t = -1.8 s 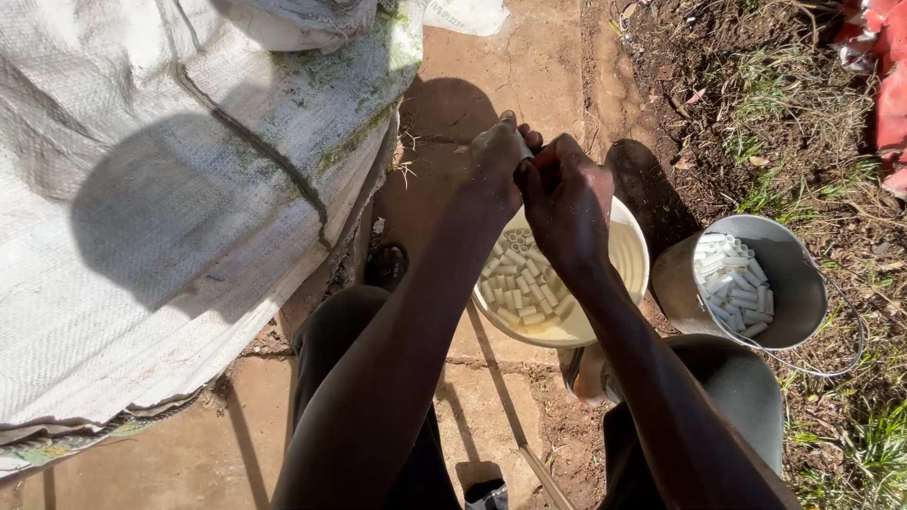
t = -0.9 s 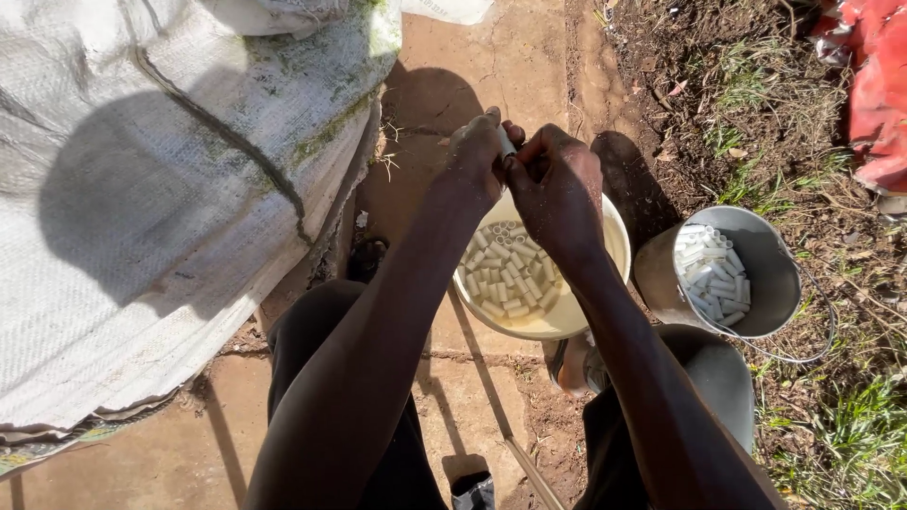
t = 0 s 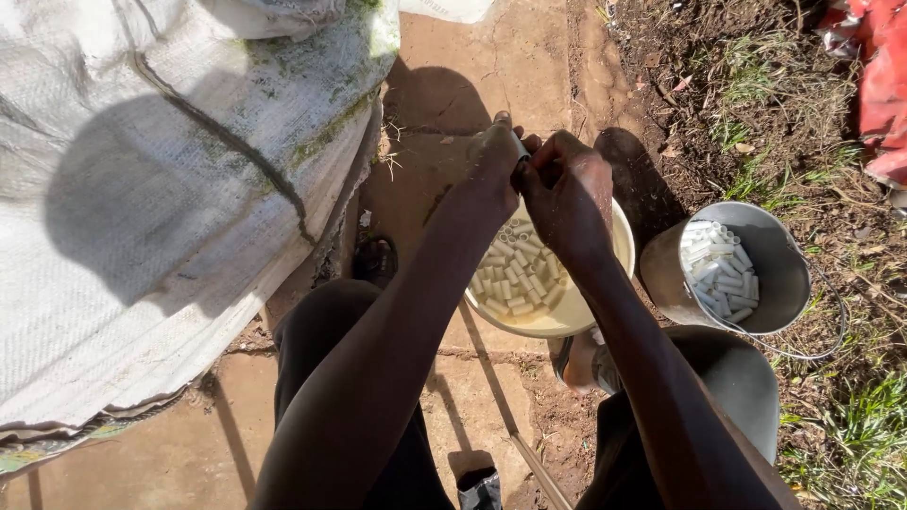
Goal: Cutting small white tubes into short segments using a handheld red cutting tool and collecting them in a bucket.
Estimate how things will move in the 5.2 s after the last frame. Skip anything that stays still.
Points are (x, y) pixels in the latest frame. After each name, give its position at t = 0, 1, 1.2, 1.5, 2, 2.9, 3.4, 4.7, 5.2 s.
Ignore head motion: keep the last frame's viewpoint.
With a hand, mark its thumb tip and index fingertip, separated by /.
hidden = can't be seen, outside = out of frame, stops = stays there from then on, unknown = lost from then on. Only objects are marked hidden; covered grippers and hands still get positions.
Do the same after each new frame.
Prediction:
rolled red sandpaper-like tool: (523, 166) (518, 170) (543, 131) (576, 108) (574, 106) (515, 114) (493, 107) (504, 136) (508, 137)
short white tube segment: (520, 149) (477, 144) (460, 139) (501, 156) (517, 146) (483, 120) (493, 155) (554, 142) (543, 133)
left hand: (502, 113)/(520, 129) (460, 116)/(482, 131) (444, 116)/(472, 130) (509, 114)/(518, 135) (531, 160)/(544, 111) (514, 115)/(511, 111) (504, 110)/(502, 95) (516, 123)/(509, 118) (513, 142)/(514, 130)
right hand: (523, 164)/(524, 170) (537, 181)/(541, 185) (578, 151)/(585, 159) (605, 138)/(607, 122) (590, 129)/(584, 132) (540, 137)/(545, 142) (478, 168)/(495, 162) (538, 130)/(521, 132) (539, 143)/(527, 122)

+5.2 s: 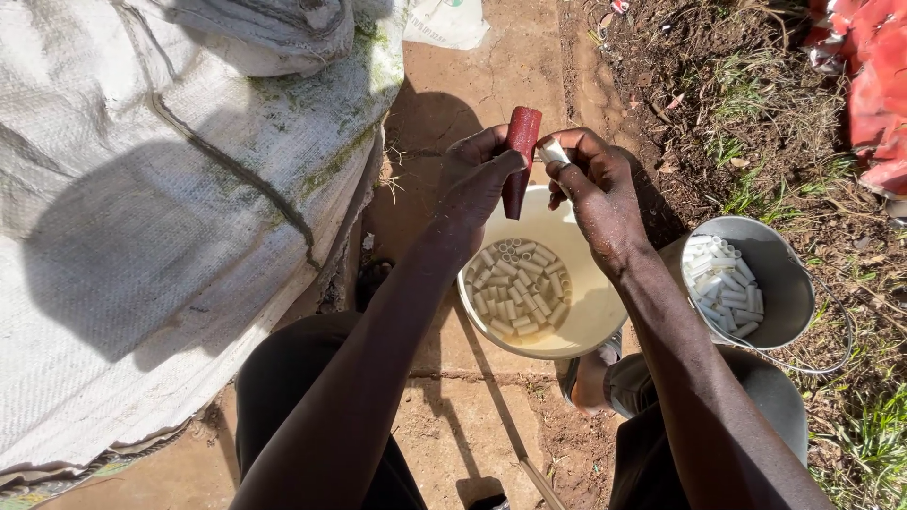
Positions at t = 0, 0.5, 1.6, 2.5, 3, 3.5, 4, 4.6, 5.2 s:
rolled red sandpaper-like tool: (520, 160) (523, 172) (515, 185) (522, 188) (512, 191) (519, 179) (524, 178) (519, 180) (530, 185)
short white tube segment: (554, 156) (570, 146) (559, 149) (558, 152) (549, 163) (582, 160) (580, 163) (579, 156) (571, 159)
left hand: (524, 164)/(525, 153) (524, 165)/(532, 160) (509, 156)/(520, 178) (516, 158)/(528, 176) (513, 156)/(523, 171) (513, 146)/(518, 172) (527, 143)/(526, 165) (521, 149)/(527, 163) (546, 153)/(559, 167)
right hand: (550, 166)/(538, 146) (542, 140)/(554, 128) (529, 149)/(531, 147) (528, 152)/(531, 152) (520, 162)/(527, 156) (593, 148)/(580, 147) (593, 155)/(578, 150) (569, 157)/(566, 150) (574, 152)/(568, 160)

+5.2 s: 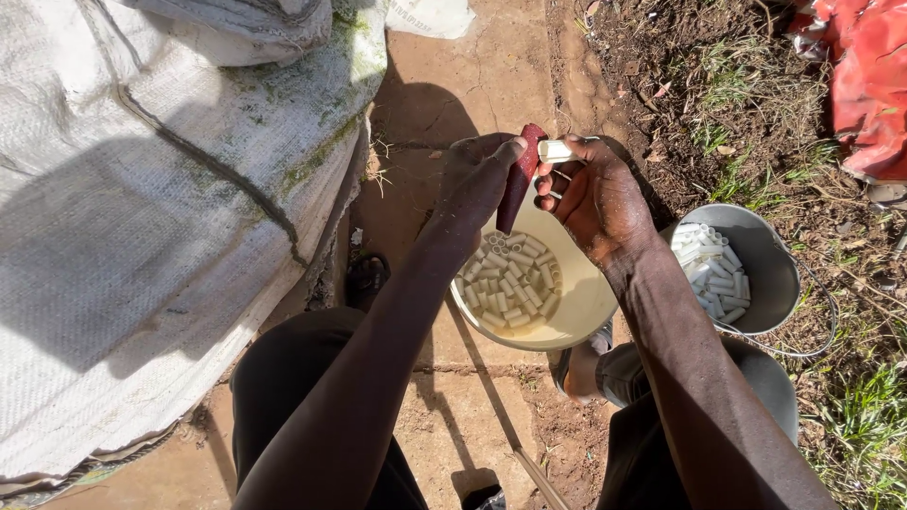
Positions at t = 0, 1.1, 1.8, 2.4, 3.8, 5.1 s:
rolled red sandpaper-like tool: (519, 177) (501, 189) (487, 195) (505, 176) (521, 184) (552, 194)
short white tube segment: (560, 150) (536, 156) (513, 178) (573, 134) (539, 146) (485, 144)
left hand: (534, 144)/(547, 158) (498, 149)/(514, 171) (484, 152)/(499, 174) (507, 151)/(519, 157) (523, 154)/(528, 144) (500, 145)/(491, 145)
right hand: (563, 143)/(556, 151) (516, 157)/(521, 151) (480, 181)/(489, 164) (552, 130)/(553, 128) (570, 130)/(553, 137) (526, 150)/(526, 146)

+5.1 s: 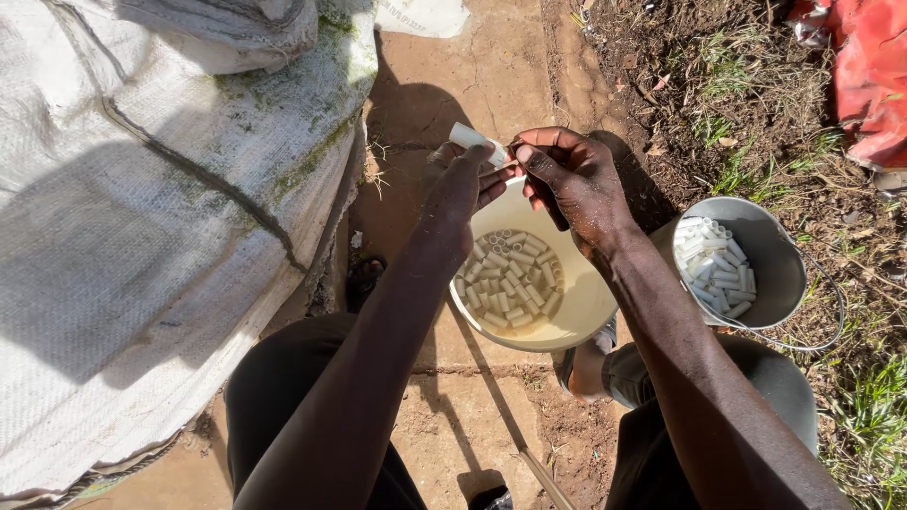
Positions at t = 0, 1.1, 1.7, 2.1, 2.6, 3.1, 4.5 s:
short white tube segment: (478, 144) (496, 154) (494, 165) (498, 168) stops
left hand: (493, 146)/(484, 145) (503, 160)/(512, 152) (492, 147)/(514, 144) (496, 147)/(515, 147) (501, 148)/(520, 147) (503, 152)/(522, 150) (494, 142)/(519, 155)

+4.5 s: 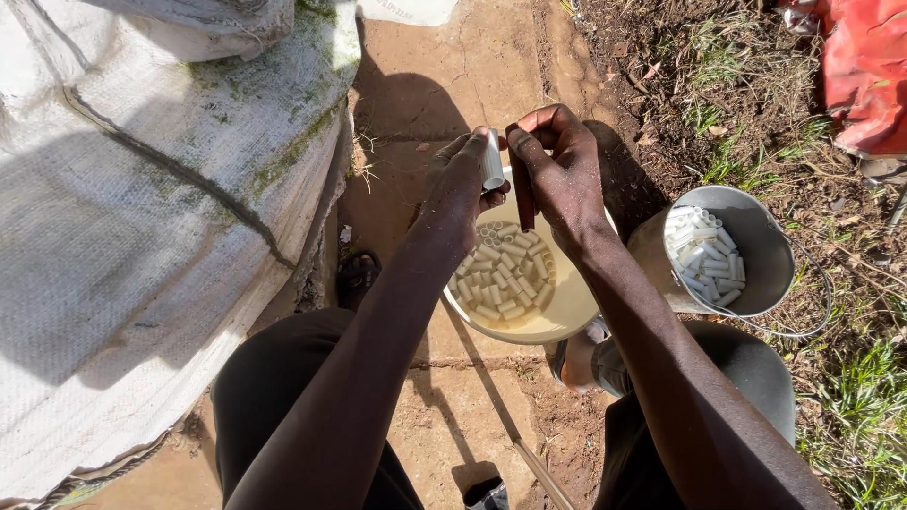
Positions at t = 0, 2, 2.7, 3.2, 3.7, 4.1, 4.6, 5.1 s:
rolled red sandpaper-like tool: (522, 180) (624, 160) (601, 150) (586, 163) (547, 140) (508, 119) (490, 102) (484, 119)
short white tube segment: (492, 160) hidden hidden (529, 201) (517, 146) (492, 137) (514, 154) (549, 151)
left hand: (481, 132)/(507, 146) (483, 274)/(485, 279) (515, 258)/(514, 250) (546, 210)/(546, 204) (541, 141)/(535, 139) (509, 137)/(503, 134) (488, 107)/(480, 107) (484, 119)/(484, 114)
right hand: (515, 138)/(513, 135) (611, 108)/(611, 109) (601, 106)/(584, 106) (599, 123)/(579, 118) (552, 117)/(543, 113) (505, 150)/(512, 142) (507, 169)/(509, 154) (545, 155)/(537, 148)

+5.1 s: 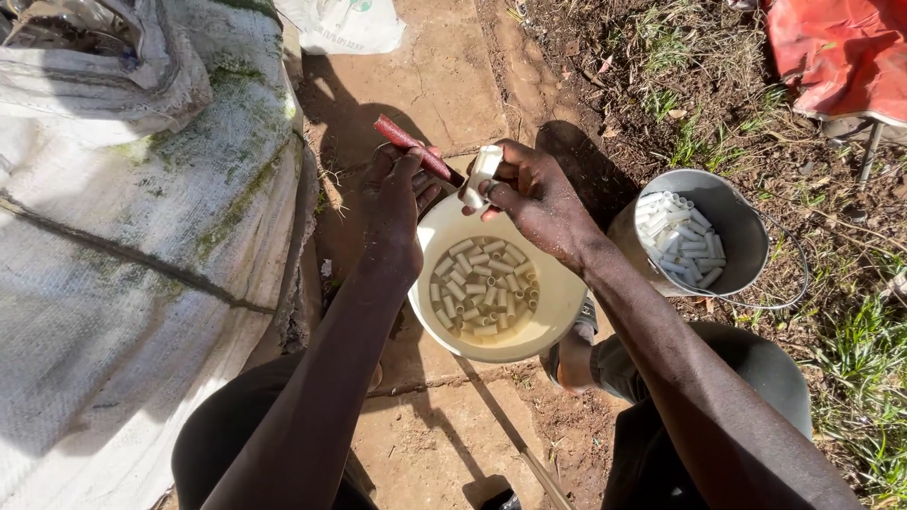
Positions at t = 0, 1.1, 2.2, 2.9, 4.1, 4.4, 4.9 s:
rolled red sandpaper-like tool: (419, 152) (458, 183) (448, 203) (438, 197) (445, 203) (440, 190) (441, 218)
left hand: (418, 152)/(420, 147) (456, 187)/(456, 187) (448, 200)/(449, 189) (439, 196)/(446, 194) (446, 200)/(452, 198) (443, 193)/(446, 189) (437, 192)/(445, 202)
right hand: (477, 180)/(470, 174) (728, 145)/(754, 139) (490, 281)/(500, 270) (476, 238)/(480, 238) (481, 225)/(476, 223) (458, 170)/(451, 169) (468, 258)/(458, 253)

